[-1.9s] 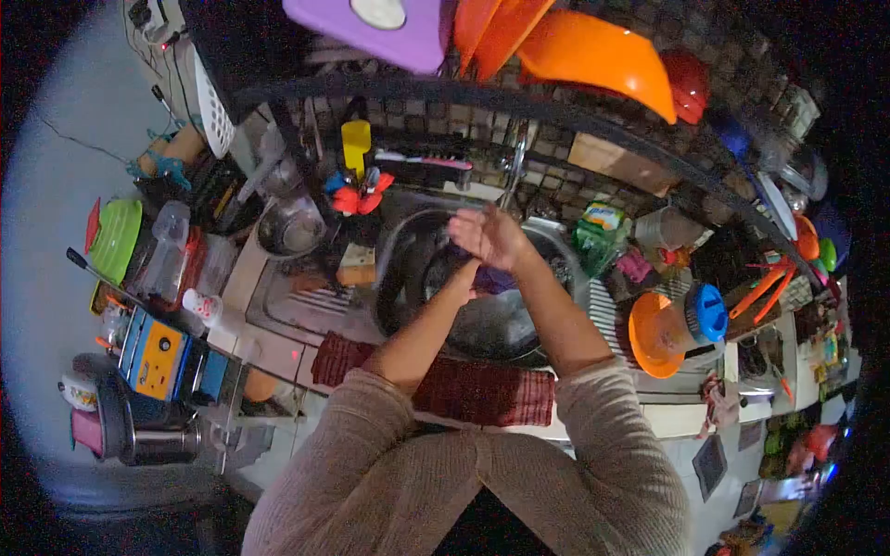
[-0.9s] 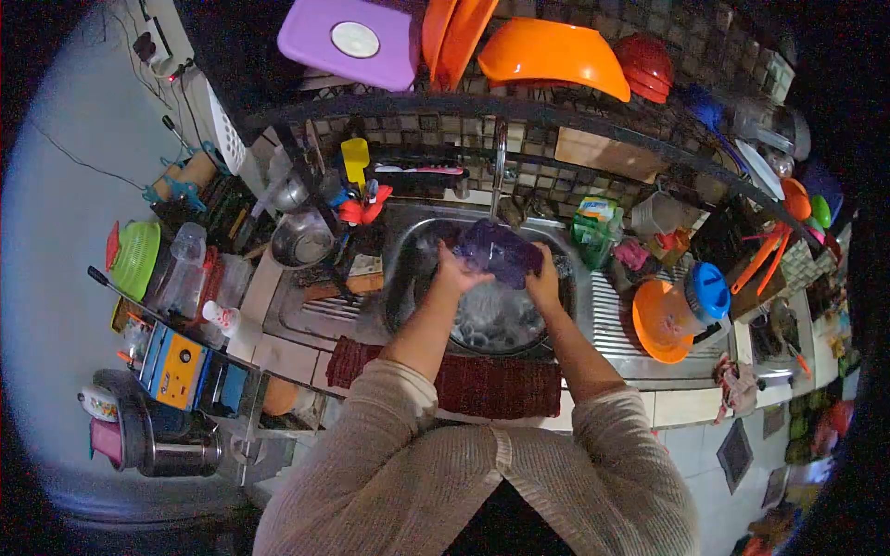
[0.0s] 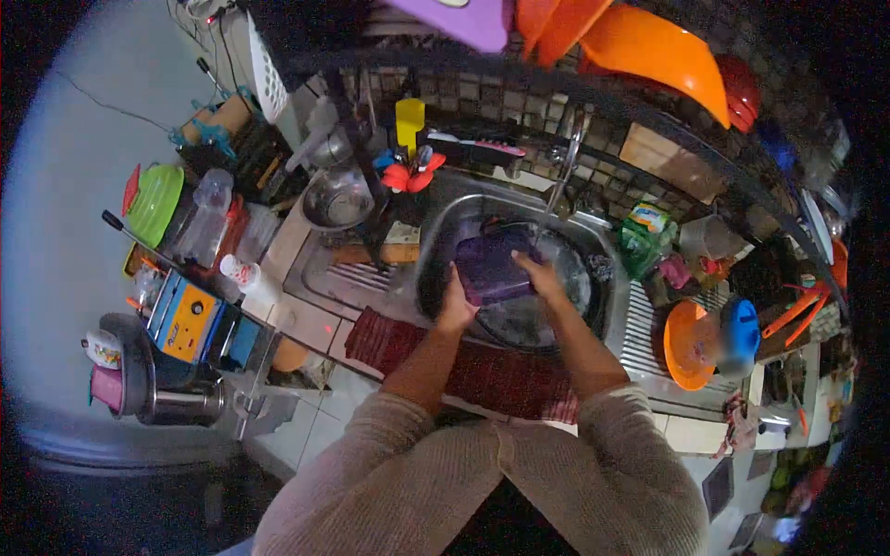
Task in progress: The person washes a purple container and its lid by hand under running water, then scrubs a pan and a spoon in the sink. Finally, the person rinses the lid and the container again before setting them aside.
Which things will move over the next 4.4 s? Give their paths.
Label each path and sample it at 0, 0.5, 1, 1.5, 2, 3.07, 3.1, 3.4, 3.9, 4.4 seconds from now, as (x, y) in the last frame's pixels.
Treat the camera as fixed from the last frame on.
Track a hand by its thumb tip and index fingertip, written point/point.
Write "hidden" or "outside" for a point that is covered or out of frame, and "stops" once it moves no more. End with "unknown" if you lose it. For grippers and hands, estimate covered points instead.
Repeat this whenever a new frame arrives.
translucent purple container: (495, 267) (515, 240) (533, 247) (542, 222) (557, 208) (561, 214) (564, 212) (556, 213) (532, 235) (527, 238)
left hand: (451, 262)/(474, 262) (474, 277)/(481, 276) stops
right hand: (518, 253)/(523, 246) (557, 232)/(539, 228) (527, 279)/(522, 266) (532, 276)/(527, 266) (535, 256)/(530, 241) (528, 261)/(529, 243) (528, 255)/(530, 237) (528, 257)/(526, 245) (522, 260)/(520, 241) (519, 243)/(520, 231)

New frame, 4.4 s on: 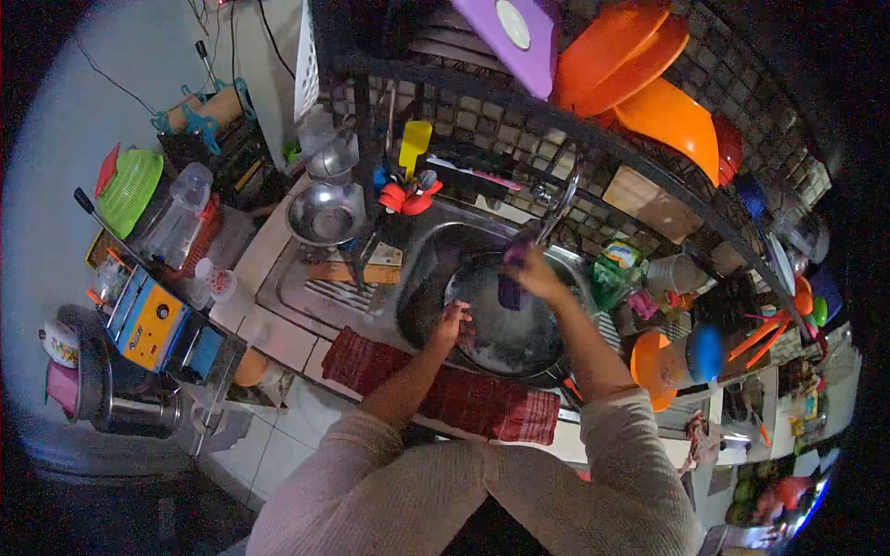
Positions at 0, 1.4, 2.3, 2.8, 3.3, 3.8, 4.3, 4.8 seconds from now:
translucent purple container: (515, 268) (533, 268) (512, 285) (487, 261) (536, 268) (564, 271) (517, 269) (529, 270)
left hand: (460, 303)/(465, 306) (514, 291)/(520, 285) (490, 267)/(486, 267) (449, 265)/(474, 266) (510, 231)/(517, 230) (551, 224)/(549, 238) (487, 235)/(498, 257) (515, 243)/(509, 249)
right hand: (507, 272)/(508, 261) (553, 296)/(548, 290) (531, 307)/(519, 304) (515, 254)/(517, 231) (551, 296)/(566, 263) (575, 312)/(587, 275) (540, 298)/(541, 281) (520, 277)/(520, 264)

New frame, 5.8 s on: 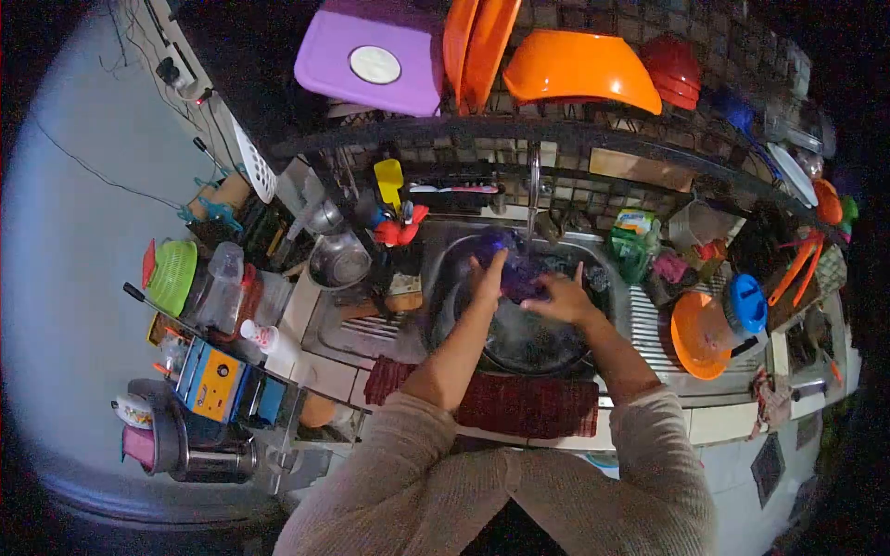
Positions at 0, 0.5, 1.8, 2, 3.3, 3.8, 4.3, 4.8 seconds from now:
translucent purple container: (512, 268) (503, 268) (501, 259) (502, 256) (525, 264) (560, 277) (475, 270) (536, 265)
left hand: (496, 248)/(477, 251) (514, 263)/(481, 237) (497, 298)/(495, 300) (479, 297)/(489, 309) (538, 273)/(544, 277) (516, 252)/(533, 257) (450, 292)/(454, 289) (495, 265)/(491, 263)
right hand: (527, 311)/(539, 281) (511, 333)/(507, 264) (515, 238)/(510, 218) (521, 228)/(527, 218) (544, 279)/(547, 255) (603, 275)/(606, 262) (507, 247)/(508, 230) (570, 272)/(559, 261)

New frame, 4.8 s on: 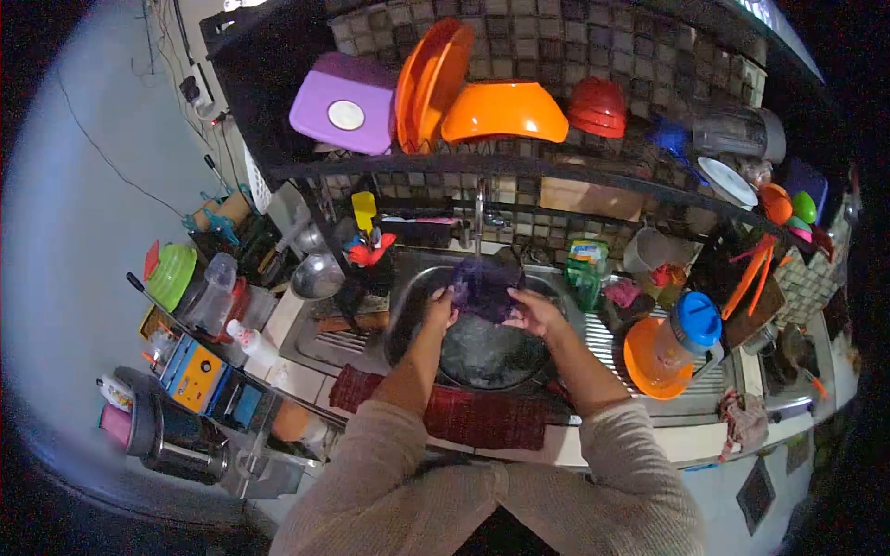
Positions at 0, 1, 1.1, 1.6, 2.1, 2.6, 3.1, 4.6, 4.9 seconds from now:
translucent purple container: (485, 288) (449, 307) (451, 306) (503, 327) (579, 336) (663, 171) (615, 149) hidden hidden
left hand: (450, 287)/(449, 287) (416, 296)/(428, 295) (415, 306)/(429, 306) (430, 334)/(443, 334) (434, 338)/(445, 336) (475, 270)/(486, 271) (461, 288)/(474, 289) (358, 390)/(354, 377) (357, 391)/(349, 376)
right hand: (512, 291)/(506, 284) (470, 317)/(471, 320) (465, 319)/(478, 311) (523, 366)/(537, 344) (605, 388)/(629, 354) (718, 193)/(710, 192) (635, 158)/(630, 181) (502, 223)/(507, 225) (493, 297)/(486, 277)

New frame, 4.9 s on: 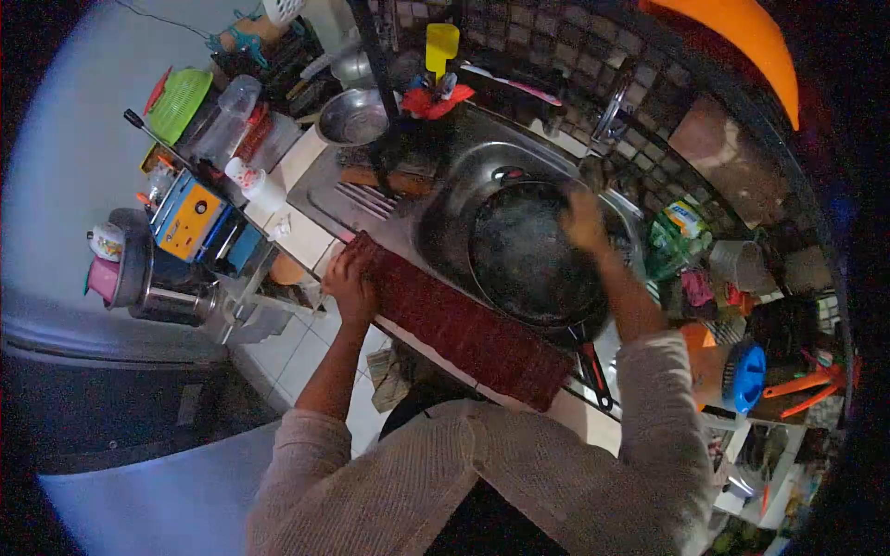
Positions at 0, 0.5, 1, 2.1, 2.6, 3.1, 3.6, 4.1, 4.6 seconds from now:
clear rectangular plastic lid: hidden hidden (562, 245) (532, 266) (529, 264) (529, 265) (530, 246) (534, 252) (530, 278)
left hand: (365, 275)/(360, 255) (361, 274)/(357, 259) (362, 277)/(361, 262) (506, 261)/(515, 239) (511, 252)/(511, 239) (504, 253)/(504, 246) (504, 237)/(508, 236) (507, 243)/(508, 236) (513, 257)/(528, 263)
right hand: (566, 212)/(568, 186) (535, 277)/(536, 267) (598, 239)/(592, 233) (531, 287)/(526, 272) (502, 288)/(501, 279) (524, 290)/(537, 278) (496, 293)/(496, 263) (539, 280)/(540, 267) (528, 284)/(542, 276)

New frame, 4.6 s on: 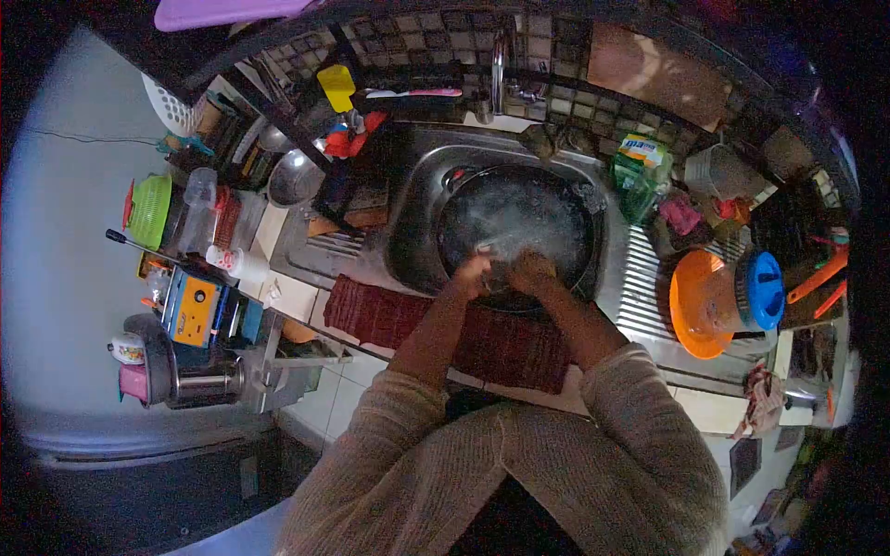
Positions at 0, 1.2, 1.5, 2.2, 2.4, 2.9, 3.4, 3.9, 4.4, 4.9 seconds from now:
left hand: (481, 252)/(500, 253) (481, 237)/(503, 246) stops
right hand: (506, 273)/(519, 261) (495, 243)/(497, 240) (521, 241)/(523, 239) (519, 248)/(515, 246) (522, 246)/(517, 242) (511, 250)/(514, 248) (514, 249)/(519, 244) (501, 251)/(503, 245) (507, 250)/(513, 245) (521, 224)/(524, 225)

